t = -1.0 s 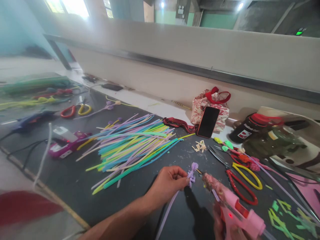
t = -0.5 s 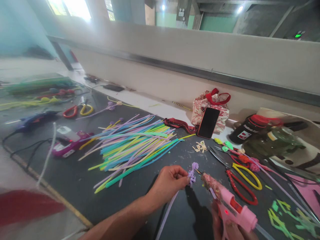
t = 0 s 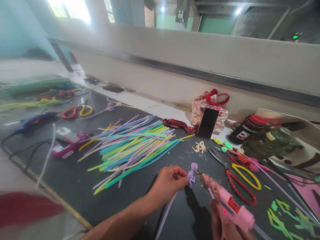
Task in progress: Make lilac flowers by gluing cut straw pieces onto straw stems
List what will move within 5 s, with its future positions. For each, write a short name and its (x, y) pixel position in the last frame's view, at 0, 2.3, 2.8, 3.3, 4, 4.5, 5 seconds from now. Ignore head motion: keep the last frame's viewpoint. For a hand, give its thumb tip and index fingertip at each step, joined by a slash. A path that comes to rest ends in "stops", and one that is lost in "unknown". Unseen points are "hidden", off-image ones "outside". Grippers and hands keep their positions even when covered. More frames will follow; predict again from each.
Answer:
pink hot glue gun: (227, 205) (223, 205) (215, 218) (209, 228) stops
lilac straw stem with flower head: (188, 176) (188, 176) (181, 167) (183, 168) (180, 165) (183, 168) (181, 168)
left hand: (189, 181)/(188, 182) (187, 181)/(187, 184) (185, 168)/(181, 171) (186, 171)/(181, 172) (182, 168)/(178, 170) (186, 170)/(180, 172) (189, 176)/(182, 174)

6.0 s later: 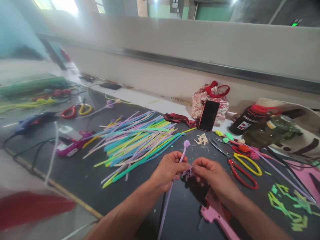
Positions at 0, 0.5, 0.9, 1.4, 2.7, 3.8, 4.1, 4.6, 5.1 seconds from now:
lilac straw stem with flower head: (182, 158) (181, 157) (182, 158) (181, 156) (191, 165) (191, 168) stops
small cut lilac straw piece: (190, 168) (192, 167) (192, 168) (192, 161) (203, 164) (200, 165) (200, 166) stops
left hand: (193, 168)/(185, 162) (192, 167)/(184, 161) (193, 168)/(185, 162) (192, 165)/(186, 163) (191, 165)/(190, 174) (189, 170)/(192, 177) (190, 169)/(194, 175) stops
right hand: (192, 167)/(193, 172) (196, 163)/(193, 169) (193, 167)/(192, 171) (195, 161)/(194, 168) (210, 164)/(209, 169) (204, 166)/(203, 170) (204, 166)/(203, 171) (204, 168)/(203, 172) (204, 166)/(205, 173)

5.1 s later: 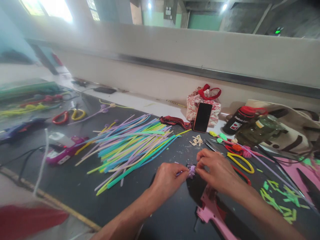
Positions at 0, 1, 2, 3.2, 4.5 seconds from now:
lilac straw stem with flower head: (187, 171) (188, 172) (188, 170) (188, 169) (184, 160)
left hand: (188, 174)/(190, 177) (186, 175)/(188, 180) (185, 171)/(190, 174) (185, 171)/(189, 174) (186, 161)/(186, 167)
right hand: (198, 167)/(199, 174) (198, 171)/(193, 172) (199, 170)/(191, 155) (193, 173)/(186, 158) (201, 175)/(197, 182)

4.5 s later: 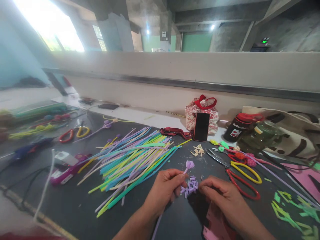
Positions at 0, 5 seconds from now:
left hand: (187, 174)/(188, 181) (182, 171)/(179, 173)
right hand: (204, 188)/(201, 196) outside/(226, 222)

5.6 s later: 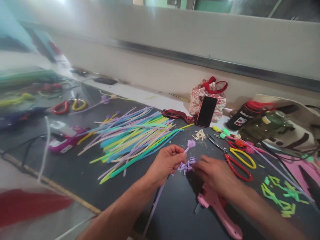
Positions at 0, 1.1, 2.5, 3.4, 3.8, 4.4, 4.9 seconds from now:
lilac straw stem with flower head: (185, 152) (187, 152) (190, 157) (192, 162) stops
small cut lilac straw piece: hidden (191, 161) (203, 159) (200, 159) stops
left hand: (188, 154)/(184, 156) (191, 156)/(184, 157) (192, 158)/(186, 161) (194, 164)/(191, 168) stops
right hand: (198, 169)/(193, 170) (194, 162)/(193, 168) (210, 159)/(209, 164) (205, 161)/(203, 165) (205, 160)/(204, 165) stops

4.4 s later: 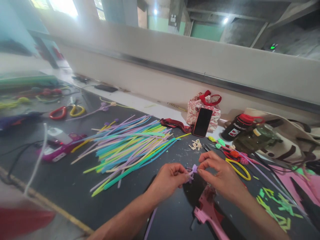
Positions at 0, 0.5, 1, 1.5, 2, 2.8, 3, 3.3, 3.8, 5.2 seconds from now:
lilac straw stem with flower head: (190, 173) (189, 173) (189, 174) (189, 173) (191, 174) (191, 173) (191, 173) (187, 166) (183, 162) (191, 174)
left hand: (191, 177)/(189, 181) (191, 177)/(189, 182) (192, 177)/(189, 181) (190, 177)/(188, 181) (191, 178)/(190, 182) (191, 176)/(190, 180) (191, 175)/(189, 179) (188, 169)/(185, 174) (184, 166)/(184, 169) (192, 178)/(190, 180)
right hand: (202, 169)/(201, 175) (201, 169)/(201, 174) (201, 169)/(200, 174) (204, 164)/(201, 163) (199, 173)/(192, 155) (198, 174)/(191, 156) (197, 176)/(191, 156) (208, 162)/(204, 155) (198, 171)/(196, 178) unknown

